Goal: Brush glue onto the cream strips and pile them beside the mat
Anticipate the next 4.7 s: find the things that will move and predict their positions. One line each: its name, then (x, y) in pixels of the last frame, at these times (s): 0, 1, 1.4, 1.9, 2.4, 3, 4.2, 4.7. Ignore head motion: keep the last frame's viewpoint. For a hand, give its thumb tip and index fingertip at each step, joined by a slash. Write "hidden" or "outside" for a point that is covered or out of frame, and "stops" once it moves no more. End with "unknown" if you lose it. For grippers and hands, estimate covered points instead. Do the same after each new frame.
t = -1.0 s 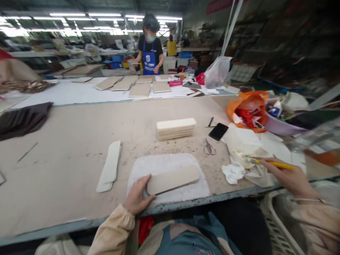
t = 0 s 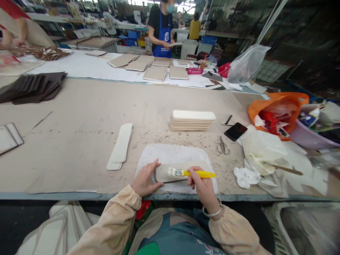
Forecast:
yellow-handled glue brush: (191, 174) (214, 168) (211, 171) (181, 174) (219, 173) (213, 175) (225, 177) (233, 179)
right hand: (192, 170)/(190, 173) (213, 165)/(211, 169) (207, 167)/(204, 171) (181, 170)/(180, 175) (216, 169)/(214, 173) (208, 174)/(206, 171) (226, 174)/(221, 176) (233, 178)/(228, 178)

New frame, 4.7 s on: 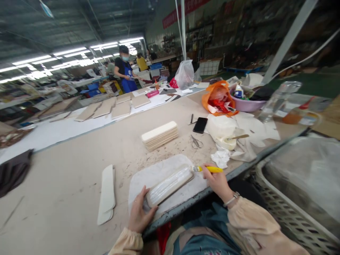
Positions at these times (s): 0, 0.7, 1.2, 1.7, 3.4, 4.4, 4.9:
yellow-handled glue brush: (206, 169) (230, 170) (228, 170) (224, 172) (221, 169) (193, 167) (191, 167)
thin cream strip: (108, 189) (108, 186) (109, 185) (108, 188) hidden (167, 188) (167, 187)
left hand: (155, 205)/(147, 187) (116, 193)/(111, 197) (114, 195)/(110, 198) (109, 195)/(106, 197) unknown
right hand: (204, 168)/(203, 170) (227, 168)/(226, 168) (223, 169)/(223, 168) (220, 171)/(221, 168) (217, 177)/(215, 170) (187, 172)/(190, 167) (186, 172)/(187, 167)

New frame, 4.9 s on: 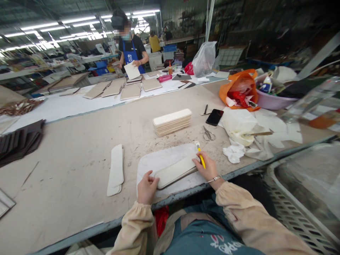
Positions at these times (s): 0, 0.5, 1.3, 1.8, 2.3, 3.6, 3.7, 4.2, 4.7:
yellow-handled glue brush: (201, 156) (180, 171) (204, 157) (208, 145) (218, 133) (221, 127) (222, 128) (220, 126) (207, 109)
beige backing strip: hidden hidden hidden (176, 168) (191, 177) (197, 168) (197, 169) (196, 162) (178, 136)
thin cream strip: (174, 171) (176, 171) (176, 171) (175, 167) (190, 176) (195, 167) (196, 167) (195, 161) (177, 135)
left hand: (158, 177)/(153, 171) (161, 176)/(156, 174) (162, 177)/(156, 173) (163, 175)/(158, 163) (184, 183)/(182, 185) (191, 191)/(189, 187) (191, 191)/(188, 187) (188, 186)/(189, 182) (166, 144)/(166, 145)
right hand: (195, 160)/(197, 156) (180, 178)/(179, 175) (200, 161)/(201, 157) (196, 152)/(204, 147) (206, 140)/(214, 135) (209, 134)/(217, 127) (209, 134)/(217, 127) (207, 131)/(216, 125) (199, 113)/(204, 110)

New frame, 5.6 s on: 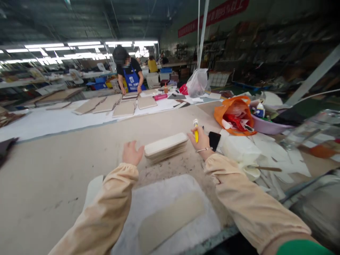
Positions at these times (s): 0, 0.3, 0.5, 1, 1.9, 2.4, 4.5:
yellow-handled glue brush: (196, 132) (221, 182) (207, 210) (159, 233) (205, 211) (168, 234) (242, 228)
thin cream strip: (93, 191) (93, 191) (93, 191) (93, 191) (93, 191) (93, 191) (94, 204)
left hand: (144, 146)/(139, 142) (147, 222)/(139, 196) outside/(141, 218) (151, 253)/(138, 218) (151, 249)/(139, 218) (152, 250)/(139, 217) (90, 228)/(88, 229)
right hand: (190, 134)/(193, 131) (216, 178)/(210, 175) (207, 206)/(199, 207) (157, 227)/(155, 235) (198, 205)/(197, 209) (165, 230)/(164, 235) (236, 222)/(229, 217)

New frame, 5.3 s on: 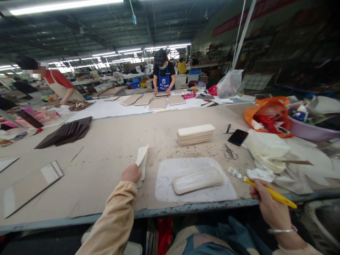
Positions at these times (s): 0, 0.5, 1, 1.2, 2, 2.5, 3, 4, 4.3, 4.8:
yellow-handled glue brush: (252, 181) (251, 181) (243, 187) (236, 179) (221, 171) (200, 180) (225, 172) (230, 155) (243, 142) (242, 150)
beige backing strip: (198, 181) (198, 181) (198, 181) (198, 181) hidden hidden hidden (198, 176) (209, 170) (214, 183)
thin cream strip: (141, 160) (188, 188) (212, 202) (207, 186) (199, 176) (201, 176) (202, 176) (201, 173) (212, 169) (218, 182)
left hand: (137, 169)/(138, 169) (170, 190)/(172, 183) (195, 212)/(195, 211) (184, 194)/(185, 192) (180, 180)/(176, 176) (181, 180)/(177, 177) (180, 180)/(177, 177) (185, 178)/(183, 169) (192, 176)/(199, 179) (207, 199)/(207, 193)

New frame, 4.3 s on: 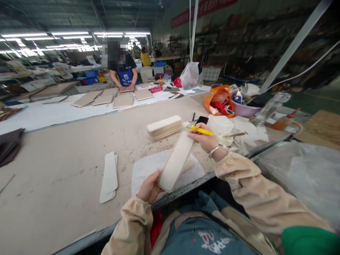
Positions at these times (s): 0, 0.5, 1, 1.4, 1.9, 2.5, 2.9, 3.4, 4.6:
yellow-handled glue brush: (199, 130) (200, 136) (198, 134) (194, 128) (190, 114) (188, 110) (182, 108) (183, 113) (163, 172)
beige backing strip: (177, 161) (184, 171) (182, 167) (176, 156) (167, 129) (165, 122) (163, 117) hidden hidden
thin cream strip: (176, 161) (182, 171) (180, 167) (176, 158) (167, 132) (165, 126) (163, 118) (164, 123) (159, 124)
left hand: (161, 172)/(170, 173) (178, 188)/(178, 183) (174, 184)/(176, 181) (169, 171)/(172, 170) (157, 141)/(158, 141) (154, 132)/(153, 133) (151, 121)/(148, 121) (149, 125)/(146, 123) (157, 190)/(147, 172)
right hand: (189, 137)/(196, 131) (192, 142)/(198, 137) (190, 139)/(195, 134) (187, 132)/(192, 128) (183, 115)/(188, 113) (182, 113)/(186, 110) (177, 112)/(181, 108) (177, 114)/(181, 112) (161, 170)/(162, 173)

